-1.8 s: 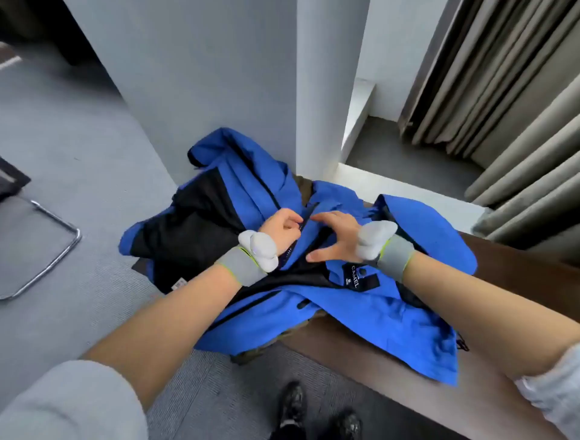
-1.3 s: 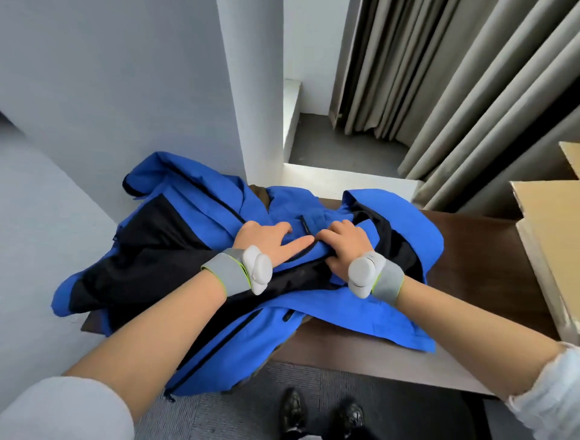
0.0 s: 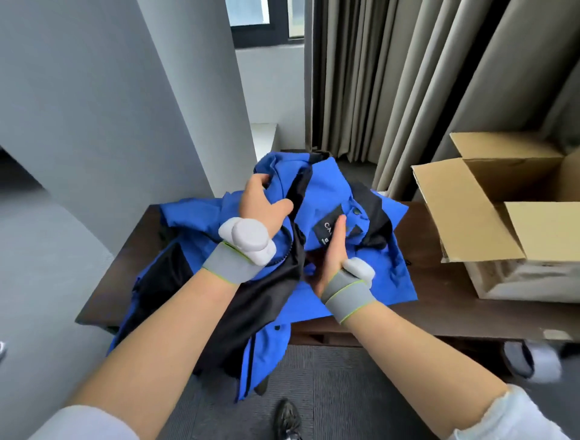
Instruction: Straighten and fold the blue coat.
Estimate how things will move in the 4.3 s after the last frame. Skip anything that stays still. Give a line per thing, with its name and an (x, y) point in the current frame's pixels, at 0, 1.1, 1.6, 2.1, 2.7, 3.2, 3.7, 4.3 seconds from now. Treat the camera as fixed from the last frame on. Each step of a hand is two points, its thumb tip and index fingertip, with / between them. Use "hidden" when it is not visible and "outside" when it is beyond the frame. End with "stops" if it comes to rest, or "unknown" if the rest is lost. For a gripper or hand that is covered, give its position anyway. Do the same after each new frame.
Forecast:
blue hooded coat: (272, 254) (325, 231) (294, 259) (282, 251) (296, 247) (300, 267) (311, 281) (308, 253)
left hand: (283, 199)/(270, 176) (294, 179)/(264, 149) (283, 199)/(273, 190) (227, 248)/(229, 225) (208, 254)/(208, 228) (260, 255)/(260, 246) (272, 278)/(271, 261) (254, 145)/(259, 139)
right hand: (339, 217)/(304, 226) (308, 152)/(305, 129) (277, 221)/(301, 206) (230, 234)/(233, 229) (265, 242)/(256, 231) (293, 265)/(298, 239) (346, 276)/(347, 284) (379, 142)/(375, 143)

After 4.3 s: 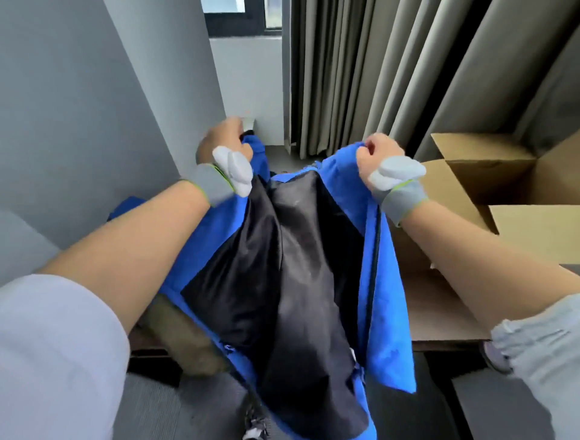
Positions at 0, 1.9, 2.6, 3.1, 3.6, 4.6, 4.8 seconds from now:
blue hooded coat: (295, 263) (294, 257) (317, 271) (308, 287) (308, 280) (315, 300) (318, 303)
left hand: (234, 148)/(238, 141) (283, 215)/(284, 216) (267, 262)/(261, 263) (297, 342)/(286, 391) (300, 384)/(304, 388) (348, 387)/(341, 391) (346, 380)/(340, 376)
right hand: (367, 145)/(362, 146) (325, 214)/(327, 215) (372, 298)/(389, 285) (316, 326)/(330, 335) (313, 378)/(326, 390) (361, 393)/(364, 400) (360, 404)/(361, 409)

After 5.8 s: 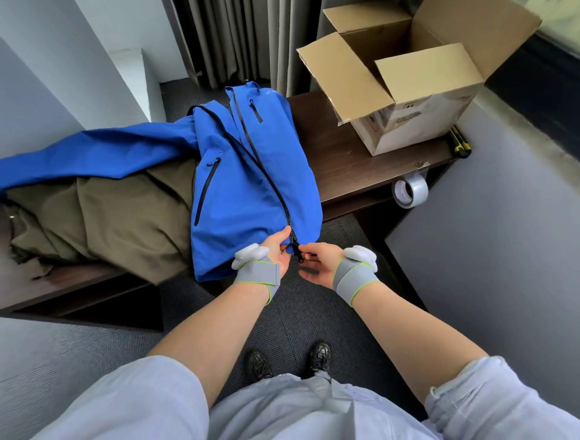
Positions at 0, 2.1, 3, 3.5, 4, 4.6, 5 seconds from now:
left hand: (288, 229)/(291, 228) (279, 235)/(275, 239) (282, 237)/(278, 240) (285, 234)/(282, 239) (283, 229)/(283, 232) (279, 221)/(283, 230) (283, 220)/(280, 241)
right hand: (298, 248)/(302, 250) (289, 239)/(291, 243) (284, 244)/(286, 246) (288, 245)/(287, 249) (288, 245)/(289, 248) (287, 241)/(285, 243) (282, 231)/(283, 234)

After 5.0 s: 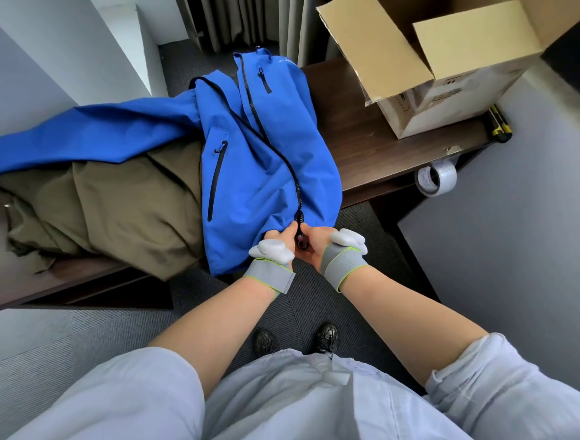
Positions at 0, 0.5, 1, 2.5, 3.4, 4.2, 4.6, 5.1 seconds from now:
blue hooded coat: (266, 161) (265, 160) (266, 162) (262, 160) (258, 124) (259, 110) (251, 92) (248, 83)
left hand: (301, 216)/(295, 236) (287, 232)/(287, 247) (292, 251)/(295, 260) (302, 245)/(288, 255) (278, 125)/(262, 132) (246, 55)/(235, 52) (245, 25)/(221, 33) (231, 32)/(233, 33)
right hand: (299, 226)/(300, 232) (297, 233)/(298, 237) (294, 245)/(298, 253) (272, 148)/(272, 144) (244, 67)/(240, 59) (241, 46)/(237, 37) (232, 17)/(228, 10) (234, 25)/(228, 19)

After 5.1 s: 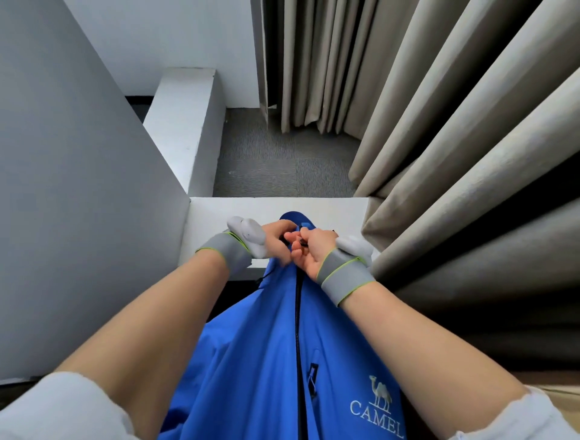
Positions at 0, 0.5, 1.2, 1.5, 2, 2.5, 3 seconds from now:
blue hooded coat: (290, 390) (284, 376) (288, 381) (291, 399) outside outside outside
left hand: (288, 265)/(295, 242) (301, 219)/(305, 219) (310, 214)/(291, 226) (299, 229)/(299, 231) (259, 391)/(253, 359) outside outside
right hand: (300, 232)/(292, 235) (304, 230)/(300, 230) (306, 223)/(305, 227) (333, 239)/(326, 250) (304, 398)/(315, 380) outside outside

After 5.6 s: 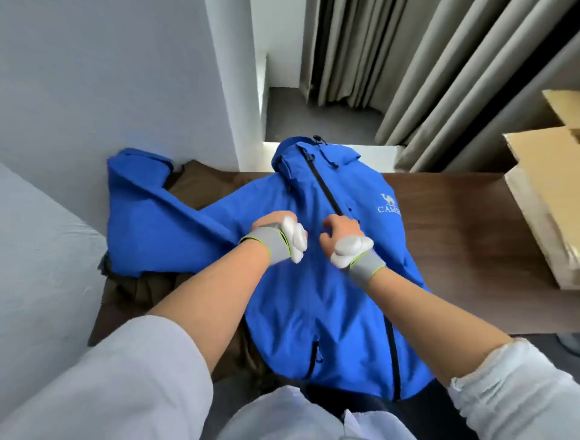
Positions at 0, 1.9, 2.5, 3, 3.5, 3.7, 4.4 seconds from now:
blue hooded coat: (326, 268) (351, 281) (372, 276) (353, 269) (351, 274) (354, 259) (355, 255)
left hand: (301, 219)/(292, 226) (358, 267)/(360, 268) (440, 272)/(415, 253) (315, 230)/(319, 222) (310, 218)/(304, 199) (307, 192)/(301, 195) (315, 161)/(306, 179)
right hand: (331, 230)/(328, 221) (432, 246)/(421, 256) (564, 200)/(558, 212) (388, 234)/(384, 222) (379, 206)/(389, 211) (387, 183)/(393, 191) (375, 171)/(390, 178)

